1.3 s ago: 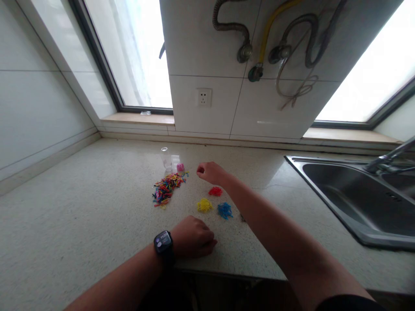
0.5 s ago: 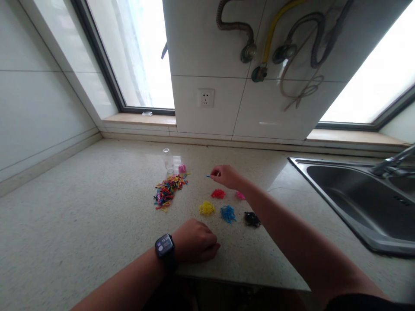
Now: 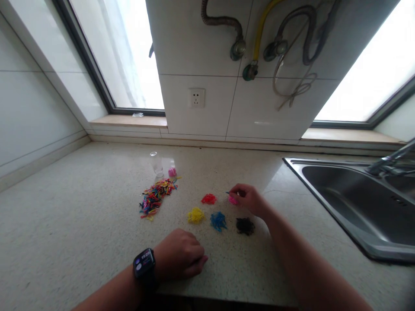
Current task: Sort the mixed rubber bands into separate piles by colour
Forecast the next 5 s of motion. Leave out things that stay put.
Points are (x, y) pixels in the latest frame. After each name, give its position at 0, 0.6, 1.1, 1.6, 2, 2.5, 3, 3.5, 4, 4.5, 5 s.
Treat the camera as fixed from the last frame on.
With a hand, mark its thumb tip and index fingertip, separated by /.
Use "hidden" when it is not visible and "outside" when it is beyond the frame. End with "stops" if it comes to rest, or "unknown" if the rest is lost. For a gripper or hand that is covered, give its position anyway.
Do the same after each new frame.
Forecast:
blue rubber band: (228, 193) (221, 215) hidden hidden hidden hidden hidden hidden hidden hidden hidden
yellow rubber band: hidden hidden hidden hidden hidden hidden hidden (155, 189) (186, 204) (192, 218) hidden
left hand: (203, 258)/(193, 261) (203, 258)/(193, 262) (203, 258)/(192, 262) (204, 257)/(193, 263) (191, 222)/(187, 229) (152, 189)/(154, 188) (157, 195)/(162, 193) (159, 192)/(159, 193) (184, 204)/(184, 204) (190, 220)/(190, 219) (205, 256)/(193, 259)
right hand: (230, 194)/(230, 195) (223, 216)/(223, 216) (241, 186)/(240, 189) stops

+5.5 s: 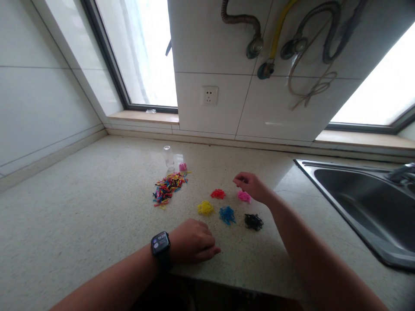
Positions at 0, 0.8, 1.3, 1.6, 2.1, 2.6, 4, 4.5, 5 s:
blue rubber band: hidden (186, 179) (246, 181) (247, 185) (237, 199) (235, 212) hidden hidden hidden
left hand: (218, 252)/(205, 252) (217, 251)/(204, 251) (217, 250)/(203, 251) (216, 249)/(203, 251) (216, 249)/(204, 252) (216, 248)/(204, 251) (204, 228)/(195, 231) (182, 183)/(183, 178) (183, 183)/(181, 182)
right hand: (235, 181)/(234, 184) (186, 182)/(190, 182) (249, 186)/(250, 189) (250, 188)/(251, 191) (242, 202)/(243, 203) (239, 216)/(239, 216) (258, 181)/(257, 182) (256, 182)/(254, 184) (253, 182)/(251, 183)

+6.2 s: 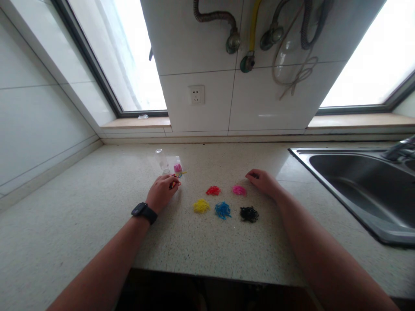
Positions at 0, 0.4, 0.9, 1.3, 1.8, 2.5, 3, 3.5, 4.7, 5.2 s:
red rubber band: (178, 182) (178, 180) (208, 182) (211, 185) hidden hidden hidden hidden hidden hidden
left hand: (178, 184)/(180, 183) (178, 181)/(178, 182) (207, 183)/(208, 183) (209, 186)/(210, 186) (209, 187)/(210, 188) (246, 248)/(235, 245) (242, 277)/(229, 268) (244, 279)/(229, 268) (244, 278)/(229, 266) (241, 275)/(228, 268)
right hand: (248, 177)/(246, 178) (248, 176)/(246, 177) (249, 175)/(248, 177) (249, 175)/(248, 177) (250, 175)/(249, 177) (250, 174)/(249, 176) (249, 174)/(247, 175) (189, 183)/(190, 181) (200, 196)/(198, 198) (250, 173)/(247, 175)

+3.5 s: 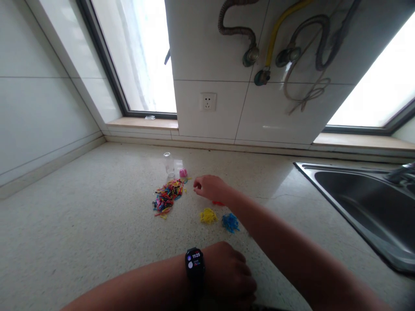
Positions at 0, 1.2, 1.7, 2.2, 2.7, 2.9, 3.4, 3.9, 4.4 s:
left hand: (256, 304)/(238, 289) (255, 302)/(239, 287) (252, 298)/(238, 289) (252, 299)/(239, 289) (254, 300)/(239, 290) (241, 255)/(236, 249) (214, 227)/(224, 218) (212, 226)/(215, 217) (215, 223)/(213, 210)
right hand: (196, 190)/(196, 189) (209, 206)/(205, 208) (258, 185)/(254, 187) stops

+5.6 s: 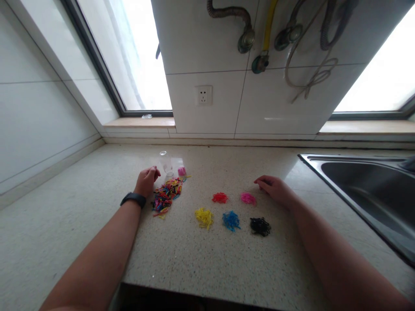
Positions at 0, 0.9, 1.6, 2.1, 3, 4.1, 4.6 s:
blue rubber band: hidden (181, 178) (217, 195) (226, 215) hidden hidden hidden
left hand: (156, 168)/(159, 176) (157, 168)/(160, 177) (157, 168)/(158, 178) (158, 168)/(158, 177) (172, 174)/(172, 178) (182, 183)/(179, 186) (182, 183)/(179, 184)
right hand: (258, 183)/(255, 185) (183, 177)/(183, 177) (219, 197)/(219, 198) (229, 217)/(226, 219) (255, 180)/(252, 181) stops

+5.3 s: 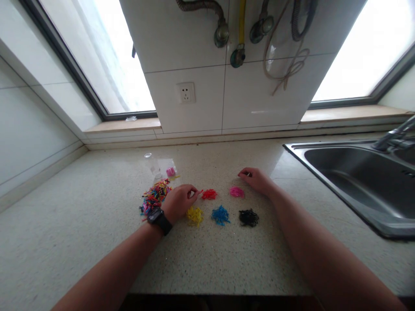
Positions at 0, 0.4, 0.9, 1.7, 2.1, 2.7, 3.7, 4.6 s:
red rubber band: hidden hidden hidden hidden hidden hidden (174, 186) (226, 184)
left hand: (198, 193)/(196, 195) (200, 191)/(199, 193) (198, 188)/(200, 193) (235, 290)/(219, 278) (234, 290)/(217, 277) (232, 289)/(217, 274) stops
right hand: (240, 175)/(239, 177) (240, 175)/(238, 176) (241, 174)/(239, 175) (240, 173)/(238, 174) (188, 188)/(188, 186) (174, 189)/(176, 189) (174, 188)/(177, 187) (228, 183)/(228, 185)

